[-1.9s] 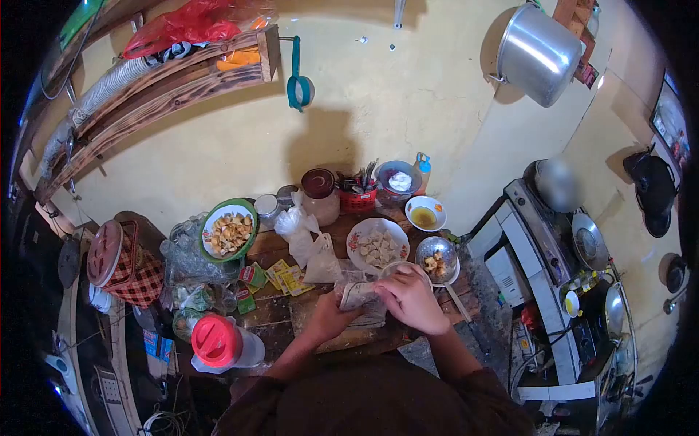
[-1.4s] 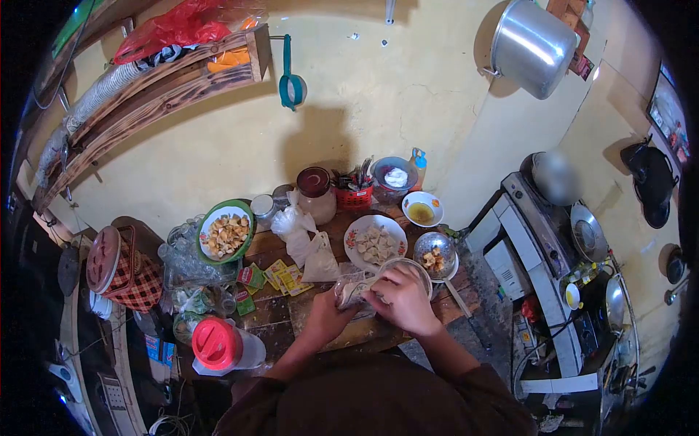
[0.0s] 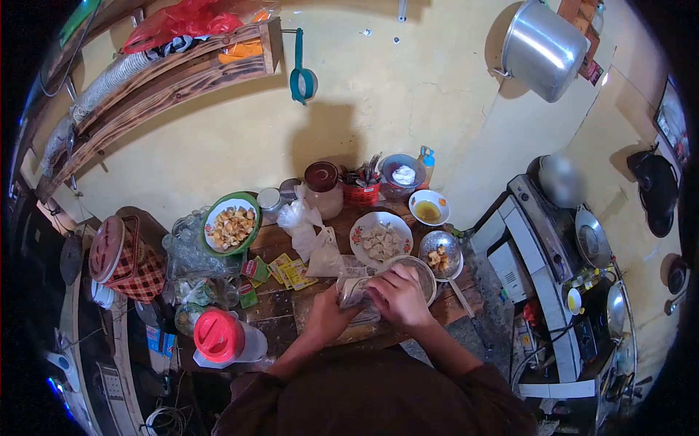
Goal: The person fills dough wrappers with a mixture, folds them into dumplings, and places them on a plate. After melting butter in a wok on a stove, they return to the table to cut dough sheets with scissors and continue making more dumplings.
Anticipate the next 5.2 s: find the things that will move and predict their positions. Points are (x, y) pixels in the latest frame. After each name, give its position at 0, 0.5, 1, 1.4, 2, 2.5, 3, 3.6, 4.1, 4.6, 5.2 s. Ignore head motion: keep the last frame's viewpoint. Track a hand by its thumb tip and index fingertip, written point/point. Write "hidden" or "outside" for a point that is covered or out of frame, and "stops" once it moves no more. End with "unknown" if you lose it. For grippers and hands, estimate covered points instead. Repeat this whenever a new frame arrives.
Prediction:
clear plastic wrapper packet: (355, 289) (356, 286) (364, 304) (367, 300) (371, 289) (339, 285) (281, 264) (275, 259) stops
stack of dough sheets: (354, 290) (354, 286) (361, 299) (366, 288) (387, 269) (433, 245) (412, 276) (358, 298) (344, 308) (344, 314) (340, 315)
left hand: (362, 303)/(356, 287) (357, 299)/(349, 280) (362, 315)/(361, 293) (358, 308)/(359, 293) (355, 300)/(356, 289) (325, 294)/(331, 283) (281, 267)/(281, 264) (330, 290)/(336, 277) (333, 312)/(331, 308) (332, 314)/(326, 302) (332, 318)/(327, 309)
right hand: (372, 294)/(371, 284) (371, 296)/(368, 290) (373, 293)/(374, 285) (383, 283)/(385, 274) (404, 265)/(404, 260) (453, 242)/(449, 236) (432, 271)/(423, 262) (366, 296)/(363, 289) (352, 313)/(351, 305) (352, 312)/(354, 302) (398, 329)/(403, 320)

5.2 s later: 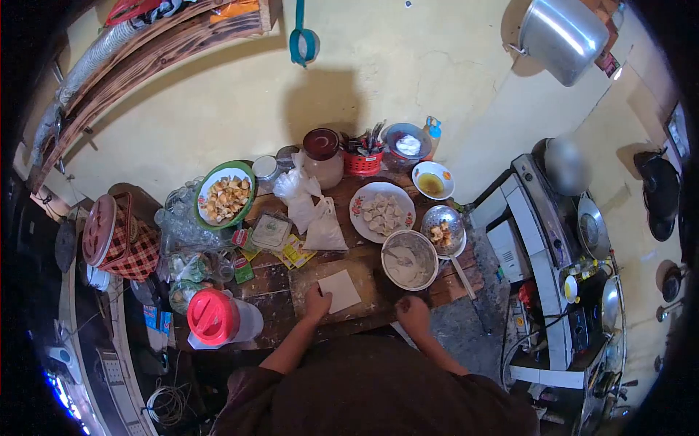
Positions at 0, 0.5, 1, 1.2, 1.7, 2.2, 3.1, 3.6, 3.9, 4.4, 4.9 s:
stack of dough sheets: (339, 291) (338, 289) (337, 287) (337, 281) (336, 270) (328, 255) (339, 287) stops
black-handled scissors: hidden hidden (439, 295) (444, 303) (438, 290) (361, 302) (361, 308) stops
left hand: (330, 293)/(325, 285) (330, 287)/(330, 280) (335, 287)/(331, 279) (335, 281)/(332, 274) (337, 272)/(331, 259) (330, 259)/(317, 247) (339, 297)/(332, 287) stops
right hand: (398, 308)/(403, 298) (420, 293)/(436, 290) (429, 302)/(439, 293) (438, 313)/(450, 306) (421, 326)/(433, 308) (364, 326)/(370, 318) (370, 320)/(370, 325) (365, 319)/(365, 326) (364, 322)/(366, 327) (363, 323)/(364, 327) (363, 323)/(368, 318)

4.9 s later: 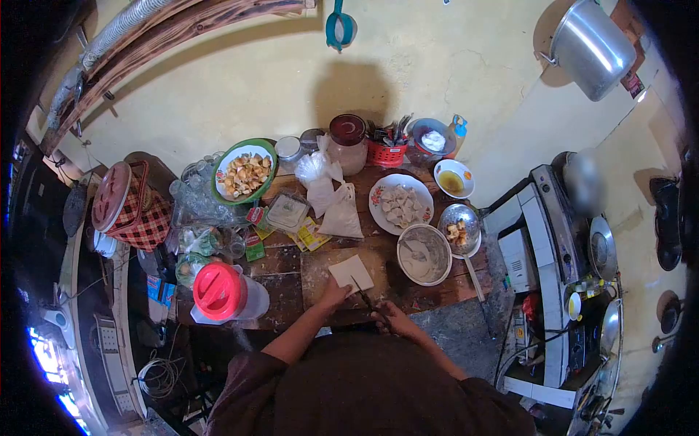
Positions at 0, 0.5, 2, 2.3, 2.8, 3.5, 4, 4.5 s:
stack of dough sheets: (351, 276) (352, 276) (351, 277) (350, 277) (349, 277) (344, 282) (344, 283) (332, 266)
black-handled scissors: (369, 301) (369, 301) (367, 299) (366, 298) (364, 297) (363, 295) (363, 296) (378, 286)
left hand: (351, 288)/(346, 276) (343, 278)/(341, 279) (345, 277)/(344, 280) (345, 275)/(344, 275) (344, 275)/(345, 278) (346, 277)/(347, 280) (346, 278)/(347, 281) (334, 266)/(338, 261)
right hand: (372, 313)/(376, 308) (373, 317)/(379, 308) (370, 313)/(375, 306) (369, 312)/(375, 307) (367, 308)/(370, 307) (363, 304)/(365, 302) (361, 306)/(366, 298) (380, 295)/(380, 289)

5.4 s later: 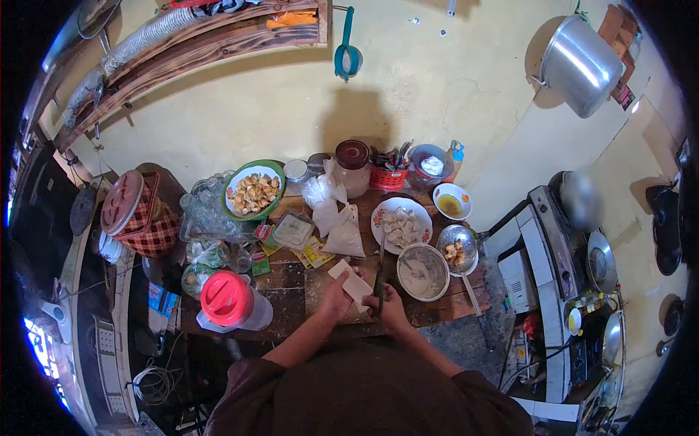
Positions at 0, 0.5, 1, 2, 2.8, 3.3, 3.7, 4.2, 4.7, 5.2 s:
stack of dough sheets: (349, 281) (346, 283) (357, 284) (325, 262) (329, 290) (328, 291) stops
black-handled scissors: (380, 281) (376, 277) (384, 272) (364, 309) (344, 306) stops
left hand: (345, 271)/(352, 264) (335, 263)/(343, 266) (347, 280)/(352, 276) (323, 263)/(318, 256) (329, 290)/(323, 286) stops
right hand: (364, 299)/(374, 288) (363, 295)/(373, 283) (376, 288)/(383, 267) (364, 319)/(367, 316) (343, 315)/(347, 323) (342, 318)/(347, 321) (342, 319)/(348, 320) (342, 322)/(348, 320) (341, 323)/(351, 323) (339, 318)/(347, 319)

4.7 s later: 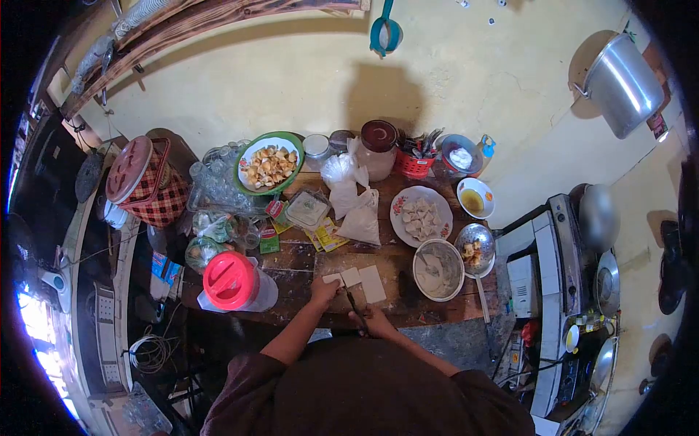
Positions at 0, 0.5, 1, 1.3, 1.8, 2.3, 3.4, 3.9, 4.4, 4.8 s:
black-handled scissors: (352, 300) (350, 297) (351, 297) (353, 297) (388, 284) (415, 289) (427, 290) stops
left hand: (338, 281)/(334, 276) (338, 282)/(333, 275) (338, 281)/(333, 274) (337, 280)/(333, 276) (327, 265)/(323, 263) (372, 282)/(369, 265) (369, 283)/(370, 265) (369, 284)/(366, 271) (372, 276)/(376, 272) (370, 273)/(371, 264)
right hand: (348, 315)/(358, 314) (347, 309)/(354, 310) (348, 310)/(358, 309) (351, 312)/(361, 308) (388, 296)/(390, 302) (412, 299)/(412, 302) (425, 302)/(422, 302) (421, 299)/(419, 299) (424, 301)/(422, 301) (427, 301)/(425, 302)

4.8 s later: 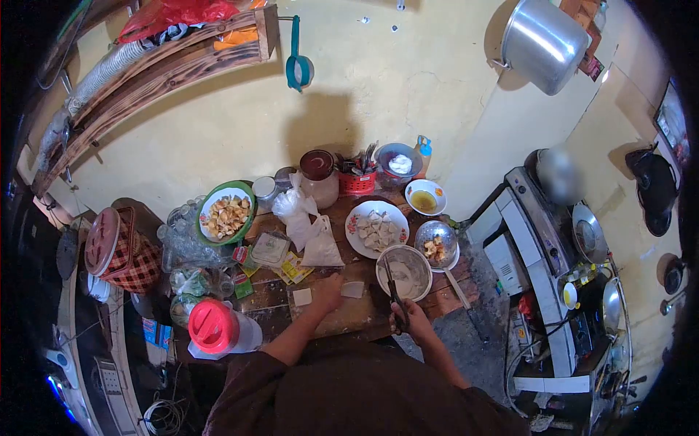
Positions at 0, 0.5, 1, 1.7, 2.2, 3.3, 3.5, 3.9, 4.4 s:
rectangular strip of dough sheets: (352, 290) (353, 284) (349, 284) (353, 294) (351, 290) (355, 276) (343, 267) (335, 259) (345, 264)
black-handled scissors: (393, 292) (395, 291) (398, 265) (358, 265) (383, 267) (401, 258) (403, 265) (373, 315) (358, 296)
left hand: (339, 293)/(338, 284) (347, 291)/(343, 283) (351, 288)/(358, 284) (356, 304)/(358, 298) (358, 295)/(361, 297) (347, 278)/(349, 271) (335, 269)/(336, 262) (331, 267)/(327, 255) (340, 273)/(337, 260)
right hand: (394, 304)/(394, 306) (395, 305)/(394, 306) (389, 284)/(394, 271) (360, 288)/(364, 267) (367, 286)/(373, 272) (377, 270)/(392, 262) (387, 280)/(398, 267) (367, 329)/(369, 318) (354, 317)/(355, 305)

